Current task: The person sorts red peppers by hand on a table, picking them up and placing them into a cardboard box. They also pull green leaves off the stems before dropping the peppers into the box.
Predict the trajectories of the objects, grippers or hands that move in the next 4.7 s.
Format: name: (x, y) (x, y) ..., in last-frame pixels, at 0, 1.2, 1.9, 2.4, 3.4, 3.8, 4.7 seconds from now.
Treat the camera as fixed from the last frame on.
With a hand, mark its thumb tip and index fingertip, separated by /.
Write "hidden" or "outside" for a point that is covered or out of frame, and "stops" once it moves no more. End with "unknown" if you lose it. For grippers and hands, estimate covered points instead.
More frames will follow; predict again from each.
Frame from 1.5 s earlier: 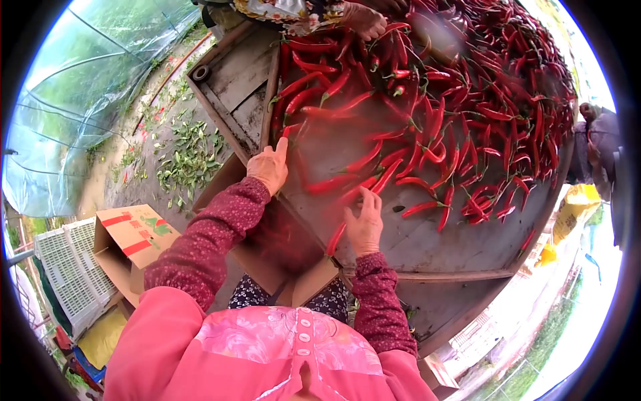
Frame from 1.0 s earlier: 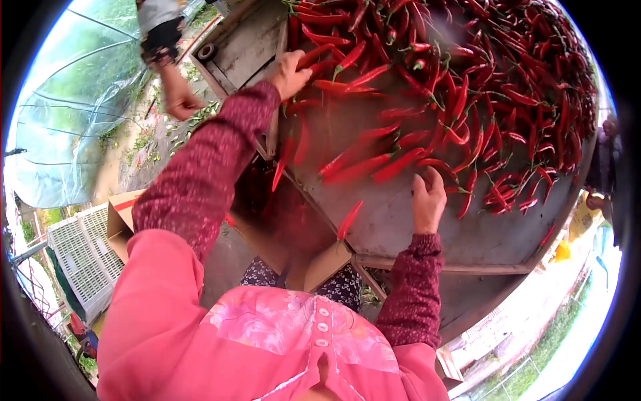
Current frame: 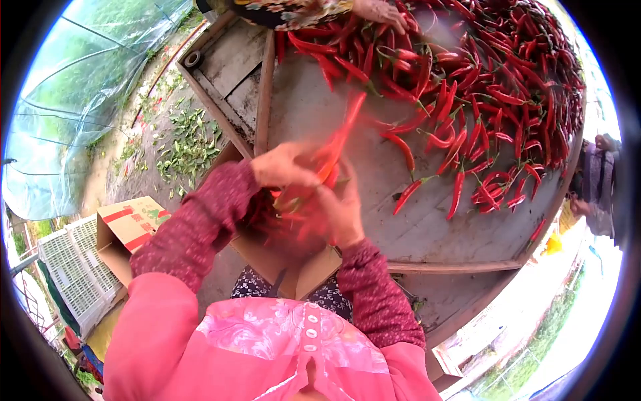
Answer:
second bunch of red peppers: hidden (447, 157) (447, 157) (447, 157) (441, 154) (441, 138) (277, 236)
left hand: (314, 183)/(329, 151) (375, 117)/(367, 88) (330, 149)/(341, 130) (327, 104)/(308, 104) (385, 117)/(366, 106) (371, 111)/(369, 108) (256, 255)/(264, 219)
right hand: (319, 187)/(340, 155) (430, 158)/(450, 145) (446, 214)/(452, 202) (446, 176)/(455, 176) (433, 140)/(426, 142) (394, 140)/(405, 121) (286, 272)/(290, 238)

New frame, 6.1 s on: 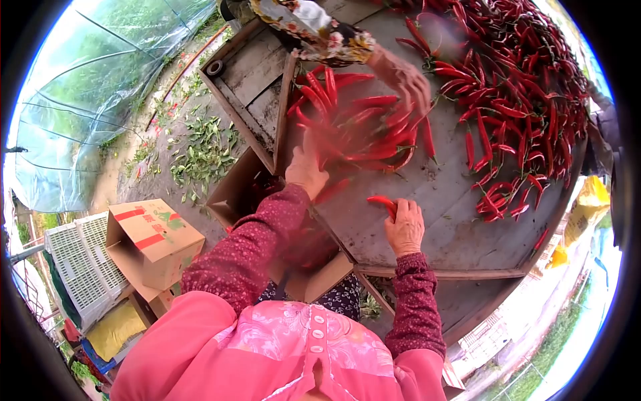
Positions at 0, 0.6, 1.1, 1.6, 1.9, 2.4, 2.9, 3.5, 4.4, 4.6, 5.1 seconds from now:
third bunch of red peppers: (356, 125) (369, 125) (363, 131) (351, 131) (349, 144) (350, 157) (316, 212) hidden hidden hidden hidden
single red pepper: hidden hidden hidden hidden hidden hidden hidden hidden (410, 227) (445, 187) (426, 185)
small bunch of red peppers: hidden hidden hidden hidden hidden hidden hidden hidden (345, 173) (352, 163) (358, 145)
left hand: (324, 175)/(304, 128) (325, 109)/(323, 80) (338, 100)/(320, 70) (350, 124)/(346, 96) (353, 142)/(358, 118) (345, 169)/(356, 133) (289, 247)/(309, 215) (331, 139)/(312, 108) (338, 180)/(346, 159) (340, 173)/(347, 150) (357, 152)/(354, 129)
right hand: (394, 216)/(398, 202) (431, 154)/(437, 147) (404, 149)/(419, 142) (387, 146)/(390, 136) (369, 152)/(376, 138) (357, 176)/(364, 156) (308, 251)/(310, 235) (365, 159)/(383, 147) (412, 222)/(408, 209) (447, 192)/(447, 180) (424, 126)/(424, 117)

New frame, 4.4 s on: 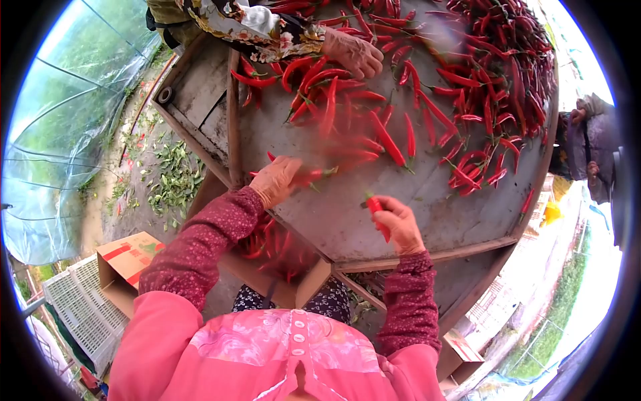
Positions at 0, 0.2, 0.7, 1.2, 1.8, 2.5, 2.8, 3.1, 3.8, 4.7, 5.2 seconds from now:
single red pepper: (379, 218) (409, 169) (388, 170) (388, 170) (388, 170) hidden hidden hidden hidden hidden hidden
small bunch of red peppers: (301, 175) (304, 164) (308, 145) (306, 149) (326, 152) (347, 150) (361, 147) (356, 149) (356, 152) (358, 149) (359, 146)
orange pepper: hidden hidden hidden hidden (393, 143) (418, 196) (424, 185) (430, 173) (445, 197) (424, 206) (485, 287)
yellow-green pepper: hidden hidden hidden hidden hidden (459, 151) (453, 161) (447, 172) (432, 196) (399, 200) (372, 213)
left hand: (295, 184)/(299, 161) (294, 177)/(297, 152) (308, 152)/(302, 130) (306, 158)/(298, 136) (327, 165)/(321, 141) (339, 153)/(346, 130) (347, 153)/(354, 129) (349, 152)/(355, 130) (348, 155)/(354, 128) (346, 154)/(352, 129) (342, 149)/(353, 126)
right hand: (377, 212)/(371, 200) (410, 174)/(409, 161) (373, 111)/(373, 102) (373, 112)/(376, 105) (420, 150)/(415, 146) (431, 214)/(426, 205) (442, 166)/(443, 154) (443, 180)/(441, 175) (436, 207)/(429, 201) (417, 220)/(418, 207) (473, 298)/(476, 288)

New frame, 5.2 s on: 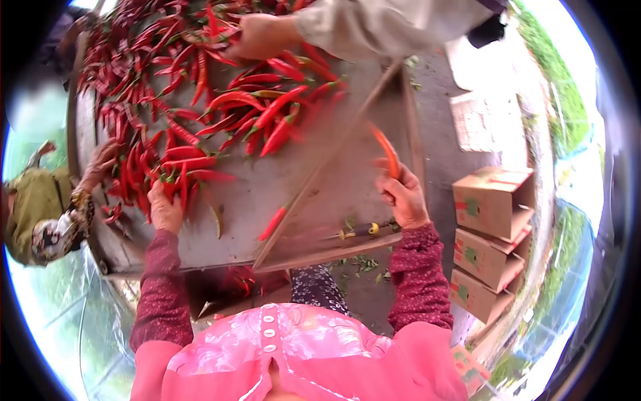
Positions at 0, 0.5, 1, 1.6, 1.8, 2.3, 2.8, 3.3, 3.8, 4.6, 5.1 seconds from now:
small bunch of red peppers: (178, 180) (187, 169) hidden hidden hidden hidden hidden hidden hidden hidden hidden
orange pepper: (387, 152) (291, 119) (307, 164) (317, 172) (316, 174) (311, 180) (347, 168) (441, 133) hidden hidden hidden
handful of red peppers: hidden (265, 128) (272, 125) (276, 140) (271, 143) (263, 168) (248, 183) stops
long red pepper: hidden hidden hidden hidden hidden hidden hidden hidden hidden (249, 87) (212, 175)
left hand: (173, 195)/(158, 179) (183, 182)/(171, 154) (255, 108)/(257, 89) (244, 155)/(252, 143) (242, 141)/(246, 137) (244, 144)/(249, 135) (201, 177)/(198, 161) (219, 167)/(224, 156) (204, 183)/(211, 176) (222, 106)/(230, 80) (185, 173)/(187, 161)
right hand: (381, 179)/(376, 165) (296, 137)/(302, 131) (309, 186)/(310, 176) (312, 197)/(312, 189) (312, 199)/(313, 191) (308, 204)/(307, 197) (336, 195)/(334, 186) (445, 139)/(440, 138) (391, 107)/(389, 100) (272, 118)/(268, 102) (256, 174)/(241, 172)

